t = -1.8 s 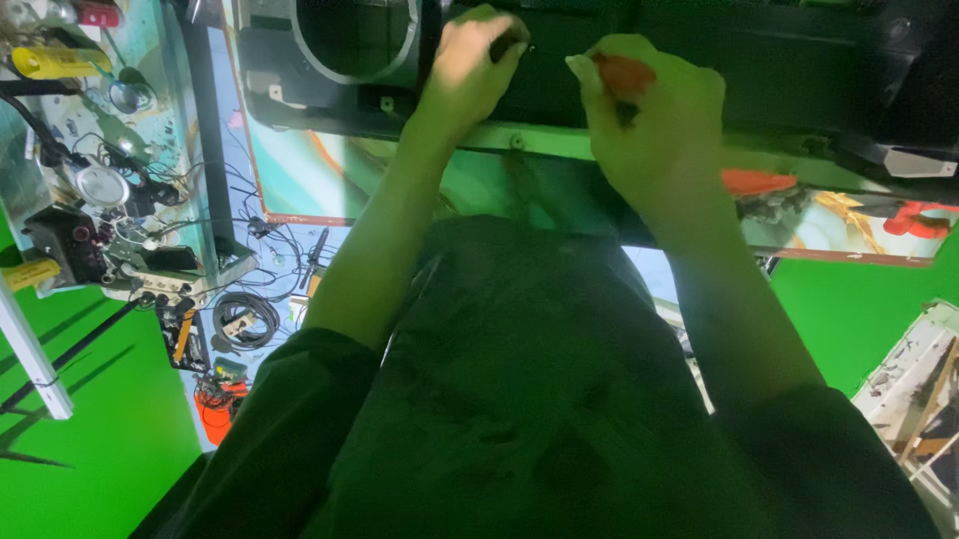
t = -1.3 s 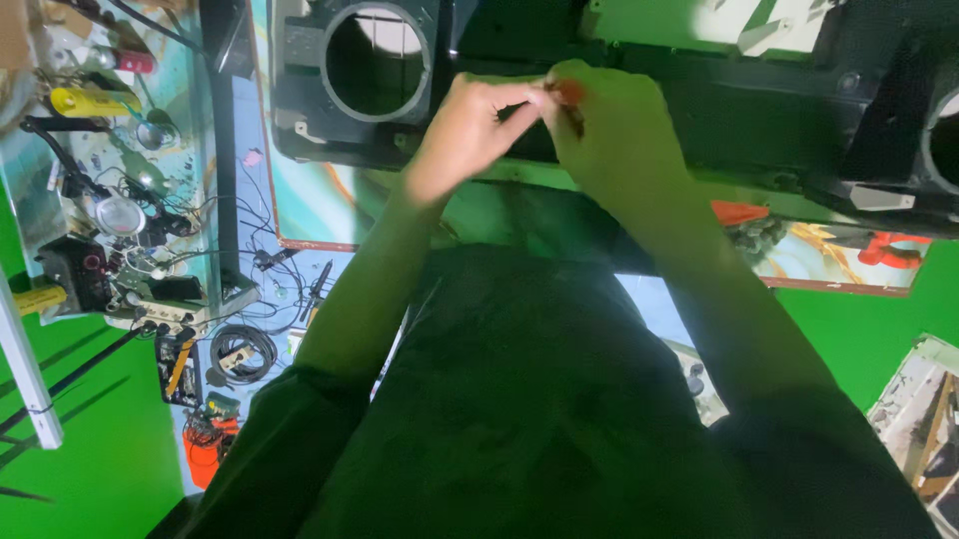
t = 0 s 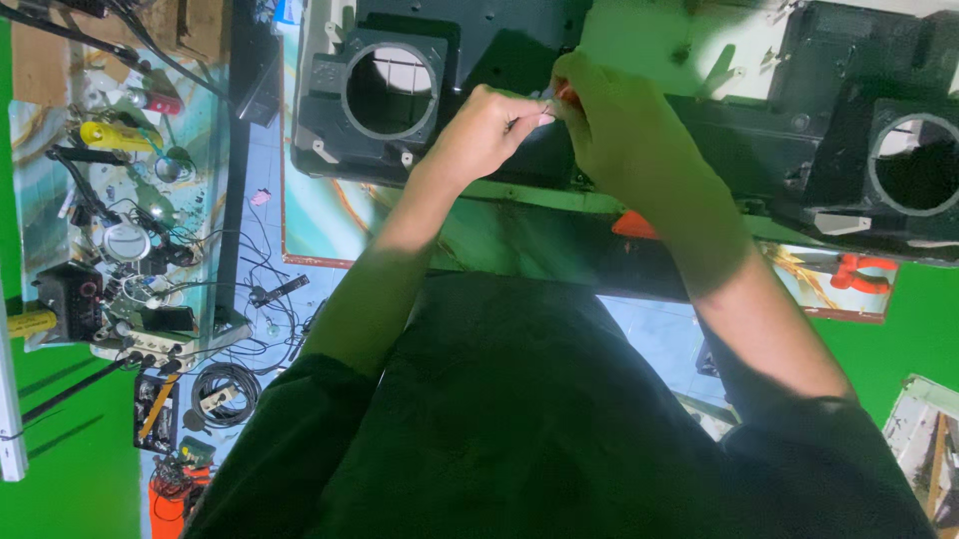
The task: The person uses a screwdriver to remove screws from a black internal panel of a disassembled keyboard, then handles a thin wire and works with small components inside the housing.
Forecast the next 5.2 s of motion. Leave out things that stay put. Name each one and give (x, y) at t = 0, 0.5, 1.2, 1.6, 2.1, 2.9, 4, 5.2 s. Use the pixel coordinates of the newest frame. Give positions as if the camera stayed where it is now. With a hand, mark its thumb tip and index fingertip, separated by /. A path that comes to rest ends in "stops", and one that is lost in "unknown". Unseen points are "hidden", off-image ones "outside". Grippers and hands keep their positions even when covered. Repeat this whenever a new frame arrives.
orange-handled screwdriver: (559, 93) (560, 90) (546, 96) (552, 86) (548, 91) (561, 89) (555, 91) (540, 92)
left hand: (541, 113)/(553, 106) (537, 116)/(548, 112) (532, 113)/(553, 100) (529, 112)/(541, 107) (535, 113)/(544, 105) (530, 114)/(542, 113) (537, 110)/(534, 102) (541, 114)/(549, 102)
right hand: (555, 104)/(558, 82) (547, 98)/(561, 82) (556, 105)/(552, 85) (542, 96)/(554, 78) (553, 98)/(551, 93) (559, 102)/(563, 88) (566, 94)/(577, 88) (560, 92)/(575, 90)

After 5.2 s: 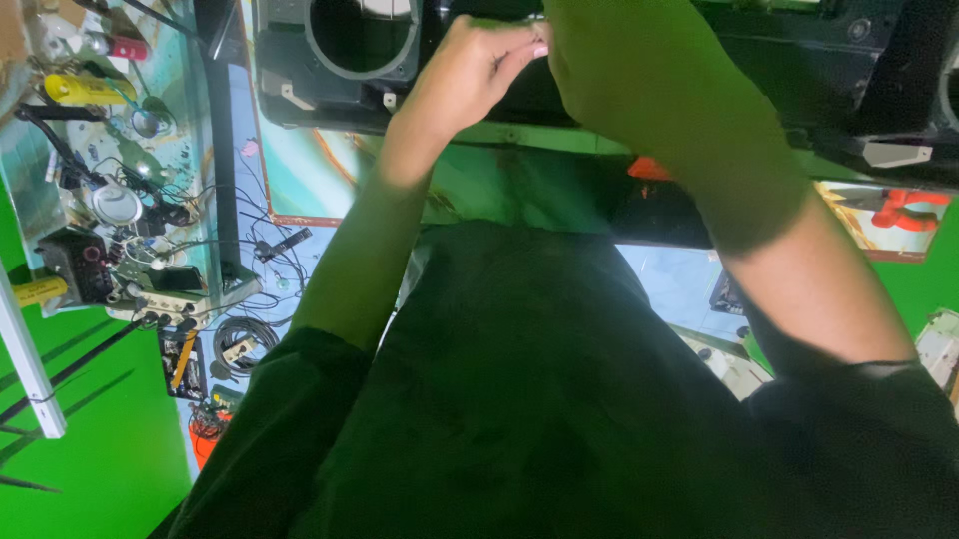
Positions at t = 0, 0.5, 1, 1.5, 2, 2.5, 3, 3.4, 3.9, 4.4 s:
left hand: (542, 49)/(551, 33) (542, 42)/(542, 28) (538, 45)/(528, 50) (533, 42)/(541, 41) (547, 44)/(549, 18) (541, 45)/(551, 32) (549, 57)/(558, 24) (534, 65)/(545, 38) (548, 54)/(554, 45) (556, 47)/(561, 32)
right hand: (564, 15)/(582, 12) (567, 11)/(593, 1) (573, 7)/outside (586, 18)/(601, 14) (585, 16)/outside (572, 17)/outside (583, 27)/outside (550, 53)/(550, 13) (547, 32)/(566, 0) (569, 40)/outside

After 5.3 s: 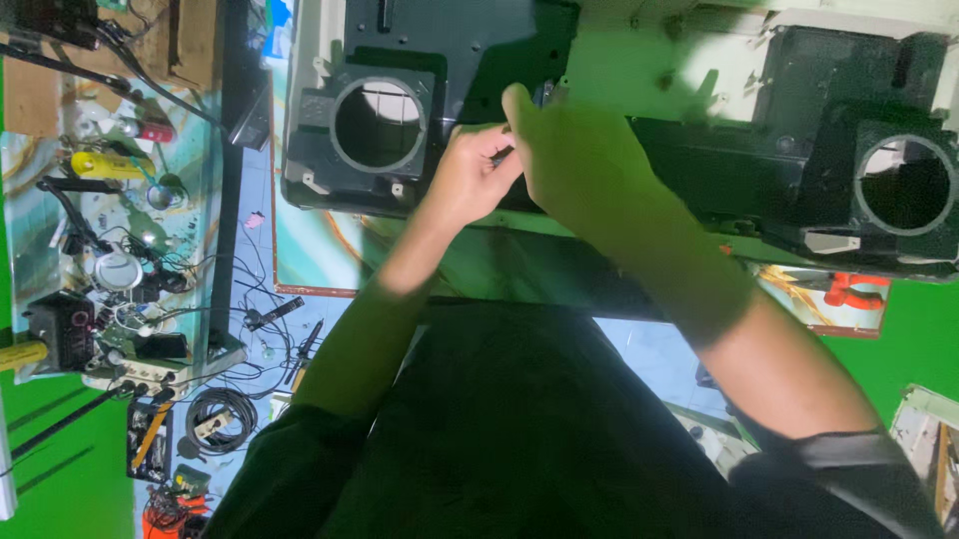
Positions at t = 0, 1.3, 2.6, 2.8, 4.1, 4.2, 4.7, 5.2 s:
orange-handled screwdriver: (508, 132) (558, 117) (473, 177) (523, 205) (616, 269) (616, 260) (624, 258) (619, 265)
left hand: (532, 152)/(538, 139) (521, 143)/(530, 132) (502, 205)/(478, 233) (534, 243)/(523, 244) (628, 271)/(637, 251) (626, 261)/(627, 244) (630, 263)/(630, 245) (626, 271)/(628, 248)
right hand: (534, 144)/(524, 98) (562, 124)/(569, 97) (555, 232)/(559, 244) (578, 260)/(582, 253) (692, 279)/(693, 277) (673, 275)/(672, 272) (670, 246)/(669, 250) (667, 248)/(663, 246)

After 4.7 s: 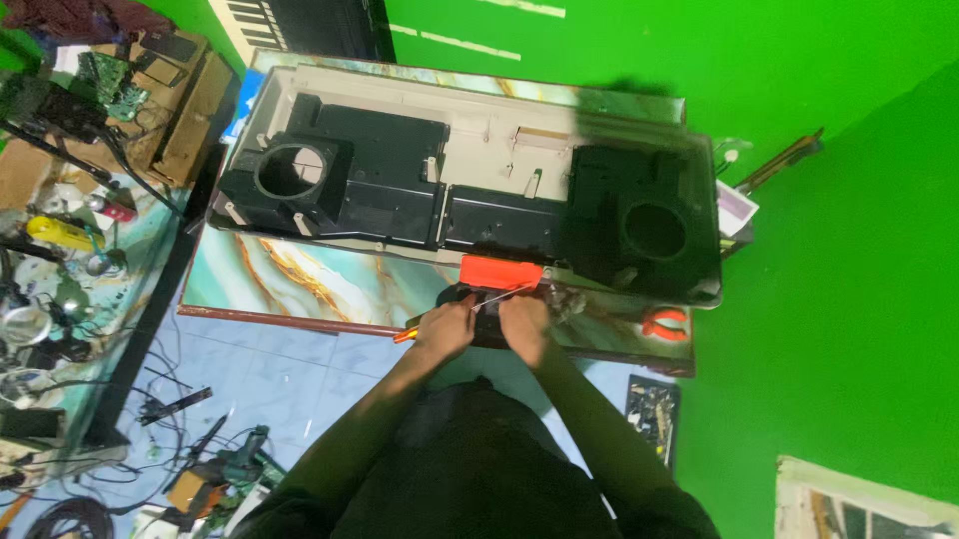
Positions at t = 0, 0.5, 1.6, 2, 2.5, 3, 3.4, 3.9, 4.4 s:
orange-handled screwdriver: (466, 310) (462, 316) (451, 321) (438, 324) (374, 315) (330, 291) (329, 239) (327, 224) (334, 224)
left hand: (469, 312)/(472, 302) (466, 318)/(470, 304) (468, 320)/(469, 310) (450, 321)/(457, 309) (378, 307)/(387, 307) (337, 278)/(347, 275) (341, 246)/(343, 252) (343, 221)/(349, 228) (345, 215)/(351, 232)
right hand: (508, 311)/(511, 318) (508, 315)/(508, 316) (502, 330)/(496, 326) (477, 326)/(475, 315) (386, 310)/(383, 301) (353, 281)/(355, 271) (363, 242)/(367, 241) (376, 237)/(383, 235) (375, 250)/(381, 245)

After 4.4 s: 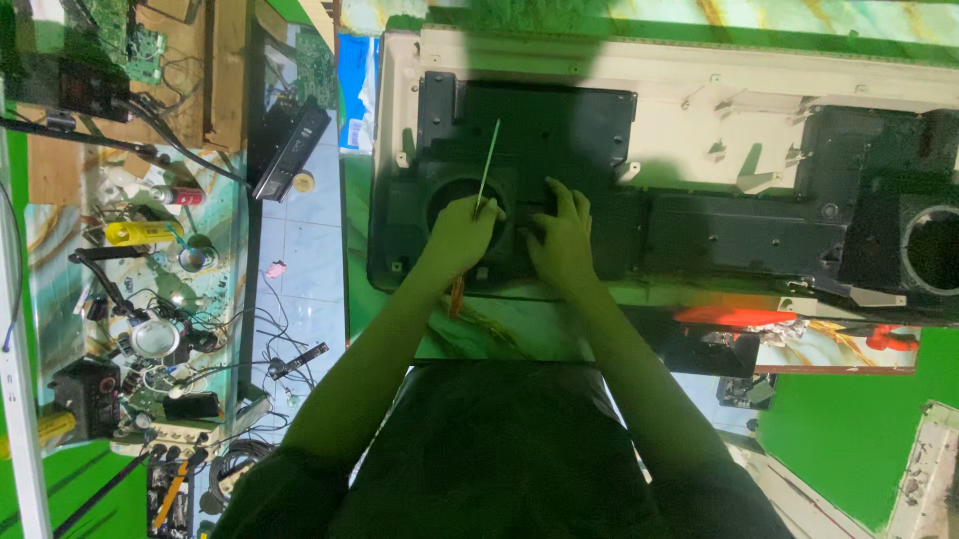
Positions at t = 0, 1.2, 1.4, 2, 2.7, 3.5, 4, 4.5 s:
right hand: (526, 234)/(531, 226) (533, 230)/(531, 208) (528, 226)/(530, 205) (535, 216)/(532, 205) (541, 216)/(536, 202) (527, 222)/(530, 206) (528, 216)/(529, 207) (525, 235)/(526, 213)

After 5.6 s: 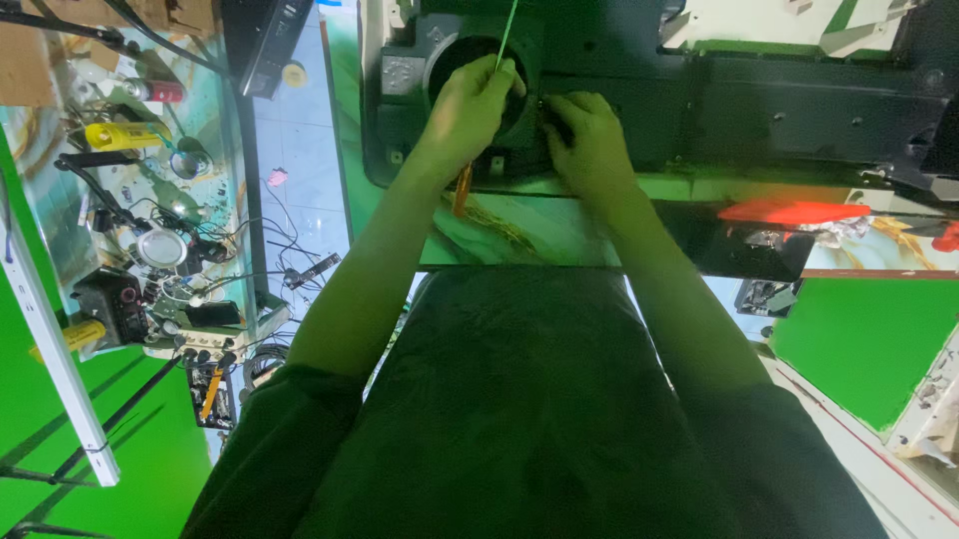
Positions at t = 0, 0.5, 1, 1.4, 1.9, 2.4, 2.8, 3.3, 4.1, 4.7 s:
orange-handled screwdriver: (493, 82) (519, 89) (624, 100) (668, 107) (628, 115) (616, 111) (617, 108) (618, 111) (598, 98) (585, 65)
left hand: (503, 66)/(516, 96) (508, 33)/(539, 34) (586, 72)/(597, 91) (545, 111)/(546, 81) (530, 134)/(515, 66) (539, 130)/(528, 72) (537, 130)/(526, 67) (536, 131)/(527, 69) (532, 134)/(534, 66) (559, 92)/(555, 78)
right hand: (550, 126)/(550, 97) (547, 177)/(548, 116) (636, 129)/(644, 99) (652, 113)/(650, 94) (611, 118)/(616, 100) (601, 117)/(606, 100) (607, 117)/(611, 98) (611, 119)/(612, 100) (583, 102)/(594, 84) (569, 74)/(578, 64)

